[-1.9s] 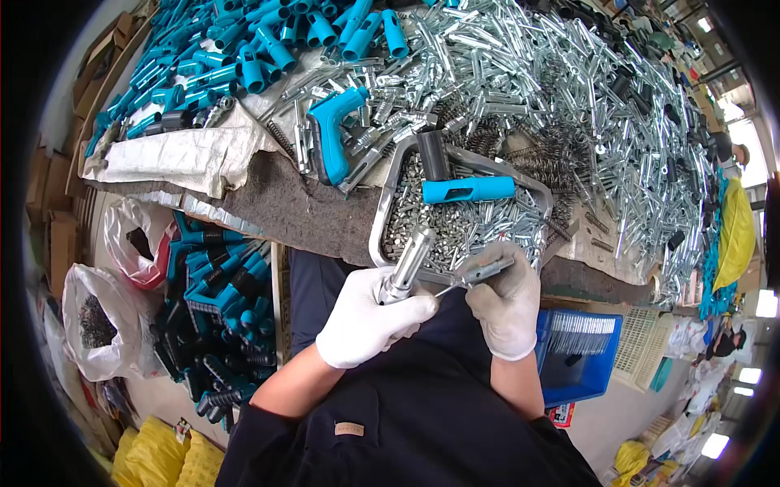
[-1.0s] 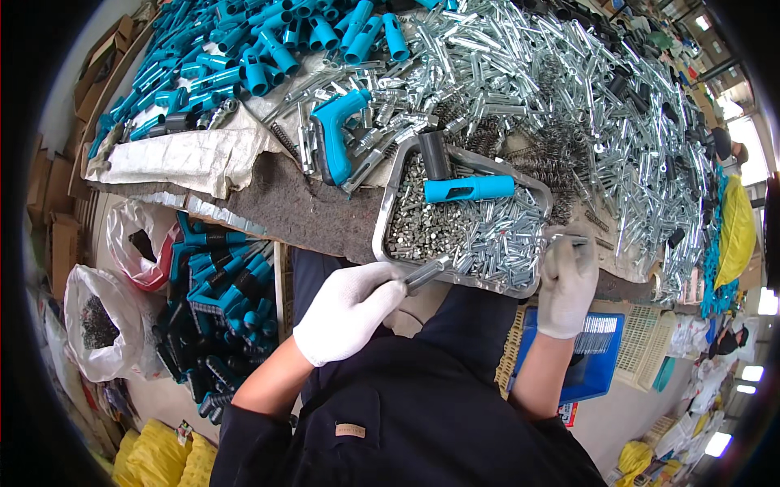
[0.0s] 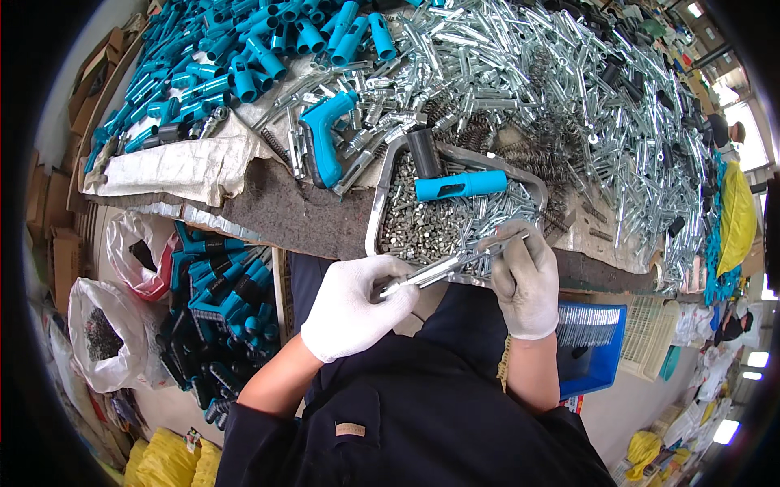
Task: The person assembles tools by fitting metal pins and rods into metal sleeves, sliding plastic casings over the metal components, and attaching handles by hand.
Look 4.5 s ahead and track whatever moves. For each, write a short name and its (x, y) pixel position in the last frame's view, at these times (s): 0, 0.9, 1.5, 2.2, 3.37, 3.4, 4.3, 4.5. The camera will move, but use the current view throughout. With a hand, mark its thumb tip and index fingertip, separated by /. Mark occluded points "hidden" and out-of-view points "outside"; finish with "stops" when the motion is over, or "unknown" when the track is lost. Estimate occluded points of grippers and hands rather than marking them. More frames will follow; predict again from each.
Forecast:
silver slotted metal sleeve: (418, 279) (423, 281) (436, 273) (390, 254) (419, 301) (418, 301) (436, 286) (440, 283)
flat metal rod with thin pin: (495, 247) (481, 248) (475, 251) hidden hidden hidden hidden hidden
teal slotted plastic casing: (461, 185) (461, 185) (461, 185) (469, 187) (478, 284) (476, 284) (479, 285) (521, 262)
left hand: (407, 292)/(408, 281) (412, 290)/(408, 279) (427, 285)/(426, 281) (380, 273)/(381, 272) (417, 268)/(430, 282) (418, 268)/(431, 281) (449, 272)/(445, 295) (431, 270)/(424, 287)
right hand: (509, 239)/(495, 240) (484, 245)/(469, 246) (478, 250)/(452, 241) (480, 196)/(476, 184) (508, 273)/(495, 264) (506, 273)/(492, 264) (498, 267)/(485, 267) (560, 241)/(541, 245)

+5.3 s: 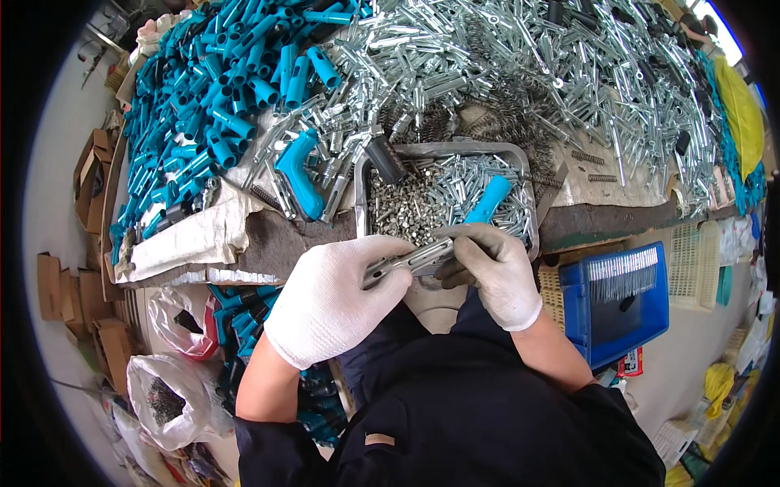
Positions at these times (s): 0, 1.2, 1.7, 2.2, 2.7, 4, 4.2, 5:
silver slotted metal sleeve: (408, 261) (388, 262) (391, 261) (409, 270) (404, 270) (400, 259) (401, 260) (413, 279)
teal slotted plastic casing: (485, 207) (474, 219) (473, 217) (477, 205) (477, 205) (480, 214) (488, 214) (486, 237)
left hand: (397, 274)/(397, 250) (373, 280)/(383, 281) (374, 278)/(385, 280) (391, 273)/(400, 283) (388, 280)/(377, 284) (380, 269)/(384, 285) (381, 274)/(388, 288) (389, 270)/(397, 292)
right hand: (458, 239)/(438, 237) (472, 184)/(494, 171) (471, 179)/(469, 175) (431, 244)/(435, 238) (441, 255)/(426, 242) (474, 201)/(516, 165) (490, 195)/(512, 155) (499, 230)/(502, 211)

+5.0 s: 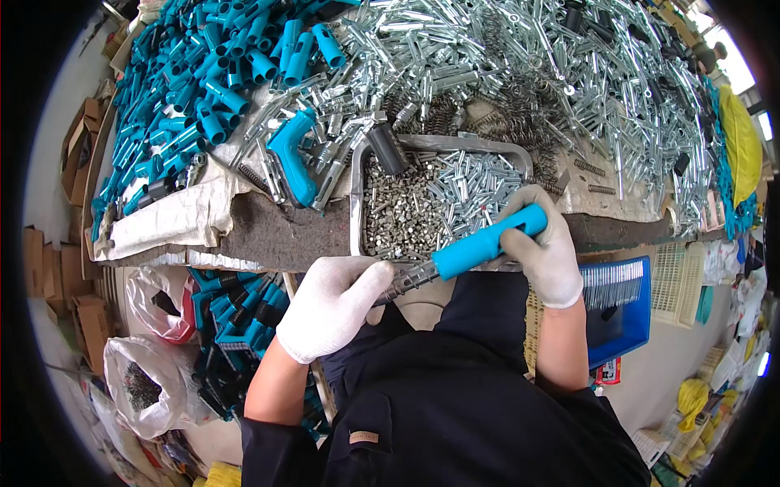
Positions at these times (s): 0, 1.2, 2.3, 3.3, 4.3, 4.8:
silver slotted metal sleeve: (409, 279) hidden hidden (497, 271) (477, 313) (470, 305)
teal slotted plastic casing: (490, 241) (400, 224) (438, 224) (540, 200) (464, 236) (463, 231)
left hand: (385, 267)/(391, 290) (397, 250)/(392, 222) (423, 249)/(408, 212) (401, 223)/(400, 214) (435, 238)/(422, 224) (423, 226)/(418, 213)
right hand: (501, 233)/(505, 215) (463, 221)/(469, 216) (441, 226)/(452, 231) (537, 197)/(510, 194) (473, 235)/(438, 199) (453, 243)/(465, 183)

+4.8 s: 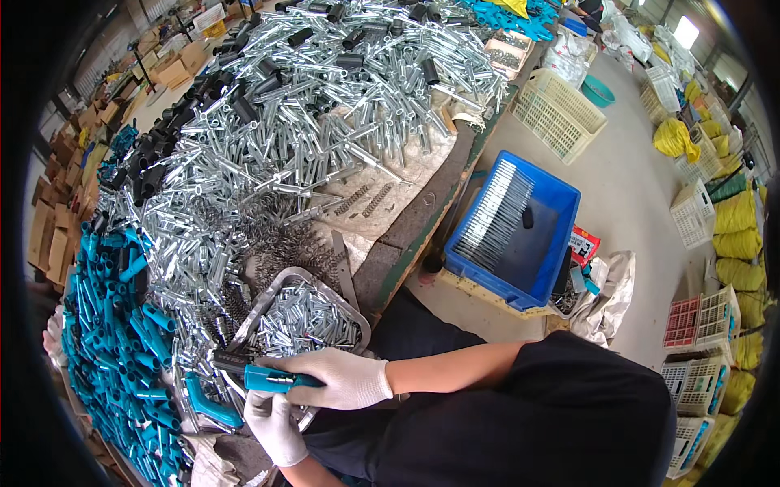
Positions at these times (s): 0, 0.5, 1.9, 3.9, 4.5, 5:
silver slotted metal sleeve: (357, 399) (354, 396) hidden (365, 294) stops
teal slotted plastic casing: (286, 382) (293, 364) (273, 360) (326, 248) stops
left hand: (281, 390)/(276, 382) (270, 386)/(267, 387) (312, 397)/(308, 387) unknown
right hand: (289, 394)/(261, 355) (290, 364)/(281, 370) (274, 370)/(269, 371) (327, 235)/(316, 247) stops

